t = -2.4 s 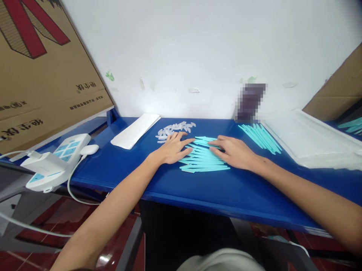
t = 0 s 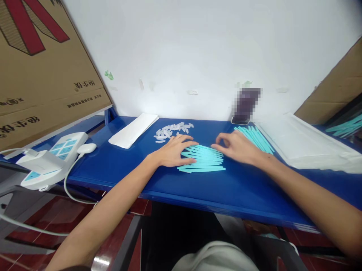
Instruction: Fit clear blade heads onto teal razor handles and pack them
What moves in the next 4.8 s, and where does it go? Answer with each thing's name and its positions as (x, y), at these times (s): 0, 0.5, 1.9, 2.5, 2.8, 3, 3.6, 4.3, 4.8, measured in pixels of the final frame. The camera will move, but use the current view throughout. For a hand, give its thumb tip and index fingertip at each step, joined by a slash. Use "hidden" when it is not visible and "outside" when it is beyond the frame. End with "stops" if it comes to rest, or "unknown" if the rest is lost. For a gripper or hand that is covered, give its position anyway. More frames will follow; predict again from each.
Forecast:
left hand: (197, 161)/(200, 145) (196, 174)/(200, 144) (190, 148)/(193, 139) (176, 136)/(178, 132) (175, 139)/(179, 134) (178, 140)/(181, 138) (183, 141)/(188, 135) (186, 142)/(190, 137) (186, 139)/(187, 142)
right hand: (213, 144)/(217, 145) (202, 165)/(197, 152) (205, 159)/(199, 153) (206, 154)/(201, 148) (205, 152)/(201, 143) (207, 149)/(204, 148) (211, 150)/(210, 151) (216, 150)/(220, 152) (221, 147)/(222, 148)

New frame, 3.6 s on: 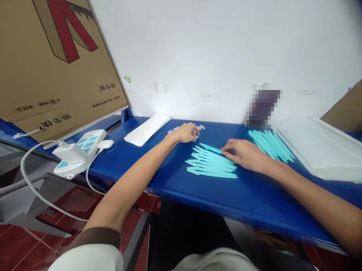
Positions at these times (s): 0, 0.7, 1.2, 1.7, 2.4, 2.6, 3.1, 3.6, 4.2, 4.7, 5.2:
teal razor handle: (213, 149) (217, 147) (219, 146) (219, 141) (219, 139) (218, 140) stops
teal razor handle: hidden hidden hidden (222, 148) (222, 148) (222, 148) (222, 148) (220, 148) (221, 133) stops
clear blade head: hidden (198, 142) (198, 141) (200, 139) (204, 138) (208, 140) (204, 140) stops
left hand: (193, 142)/(199, 137) (197, 143)/(201, 139) (197, 141)/(198, 143) (198, 140)/(199, 141) (200, 138)/(202, 139) (204, 139)/(206, 140) (192, 137)/(200, 134) (198, 136)/(198, 135) (202, 133)/(195, 136) (202, 133)/(203, 134) (204, 130)/(207, 131)
right hand: (223, 153)/(222, 154) (228, 153)/(232, 155) (233, 150)/(235, 152) (232, 143)/(231, 143) (232, 142)/(229, 142) (229, 142)/(227, 143) (230, 149)/(231, 147) (230, 150)/(236, 154) (230, 140)/(233, 145) (235, 135)/(229, 133) (234, 136)/(228, 134)

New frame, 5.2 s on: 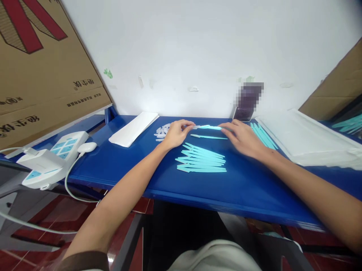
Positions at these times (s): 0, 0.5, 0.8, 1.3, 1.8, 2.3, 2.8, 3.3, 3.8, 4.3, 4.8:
teal razor handle: (210, 128) (208, 133) (212, 139) stops
teal razor handle: hidden hidden hidden (199, 148) (203, 151) (208, 131) (208, 131) (207, 133) (207, 133) (206, 135) (205, 140)
clear blade head: hidden hidden hidden hidden (184, 134) (186, 136) (187, 131) (189, 129) (189, 127) (189, 132) (189, 138)
left hand: (193, 126)/(196, 127) (197, 130)/(199, 131) (175, 123)/(176, 126) (181, 132)/(181, 131) (181, 134)/(183, 133) (184, 136)/(188, 135) (187, 133)/(190, 128) (189, 130)/(192, 126) (188, 128)/(191, 125) (192, 130)/(193, 126) (190, 133)/(192, 130)
right hand: (222, 130)/(217, 128) (217, 134)/(212, 132) (215, 137)/(213, 136) (208, 153)/(209, 151) (214, 155)/(220, 158) (219, 138)/(220, 138) (221, 135)/(219, 134) (219, 136)/(218, 137) (220, 136)/(219, 137) (220, 136)/(218, 138) (218, 141)/(213, 140)

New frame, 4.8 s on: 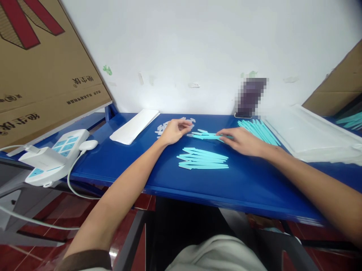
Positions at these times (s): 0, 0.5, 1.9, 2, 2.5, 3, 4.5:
teal razor handle: (206, 137) (207, 137) (205, 138) (207, 135) (211, 132) (212, 127) (212, 133)
clear blade head: (190, 135) (191, 134) (192, 138) (195, 135) (199, 132) (200, 123) (202, 128)
left hand: (192, 130)/(193, 127) (190, 137)/(188, 135) (193, 138)/(193, 138) (195, 136)/(195, 136) (200, 134)/(200, 133) (189, 127)/(191, 127) (185, 130)/(186, 127)
right hand: (220, 137)/(215, 137) (220, 137)/(215, 137) (217, 138)/(212, 138) (218, 136)/(214, 136) (219, 132)/(215, 134) (221, 131)/(218, 130) (206, 155)/(205, 154)

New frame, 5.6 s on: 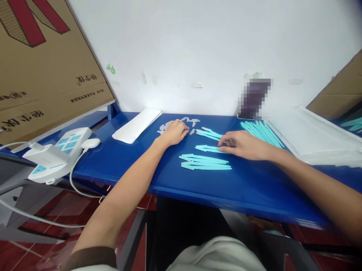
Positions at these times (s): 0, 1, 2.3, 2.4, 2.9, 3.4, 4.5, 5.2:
teal razor handle: (210, 150) (210, 150) (211, 154) (212, 154) (212, 154) (214, 131) (216, 139) (217, 139)
teal razor handle: (211, 147) (211, 147) (213, 153) (213, 153) (213, 150) (214, 134) (216, 145) (217, 145)
clear blade head: (192, 132) (192, 132) (194, 136) (194, 136) (194, 134) (194, 137) (195, 143) (195, 145)
left hand: (186, 131)/(188, 132) (187, 127)/(193, 125) (196, 136)/(194, 136) (196, 136)/(195, 137) (196, 137)/(195, 134) (194, 137)/(194, 138) (198, 142)/(194, 142) (199, 138)/(199, 139)
right hand: (217, 148)/(220, 148) (219, 148)/(219, 146) (222, 155)/(227, 156) (222, 155)/(228, 157) (222, 159)/(231, 158) (222, 139)/(225, 141) (223, 147)/(233, 150) (225, 147)/(235, 148)

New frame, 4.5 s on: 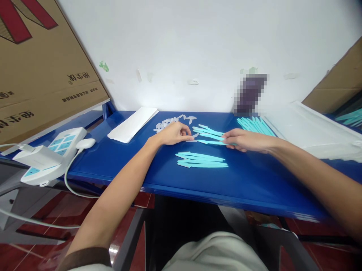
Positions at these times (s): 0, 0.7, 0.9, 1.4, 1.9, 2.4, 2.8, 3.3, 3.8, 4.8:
teal razor handle: (212, 142) (213, 143) (214, 143) (213, 144) (213, 126) (211, 126) (211, 126) (211, 126) (211, 126) hidden
left hand: (194, 140)/(191, 139) (195, 136)/(195, 137) (193, 136)/(191, 137) (194, 141)/(190, 144) (194, 136)/(193, 138) (193, 129)/(192, 130) (194, 129)/(192, 130) (198, 131)/(197, 131) (198, 132)/(197, 131) (199, 128)/(201, 126)
right hand: (219, 144)/(230, 147) (221, 144)/(231, 145) (221, 143)/(227, 144) (222, 145)/(232, 146) (221, 131)/(224, 136) (220, 131)/(221, 137) (218, 132)/(220, 139) (219, 129)/(222, 138) (218, 129)/(221, 139) (218, 131)/(217, 135)

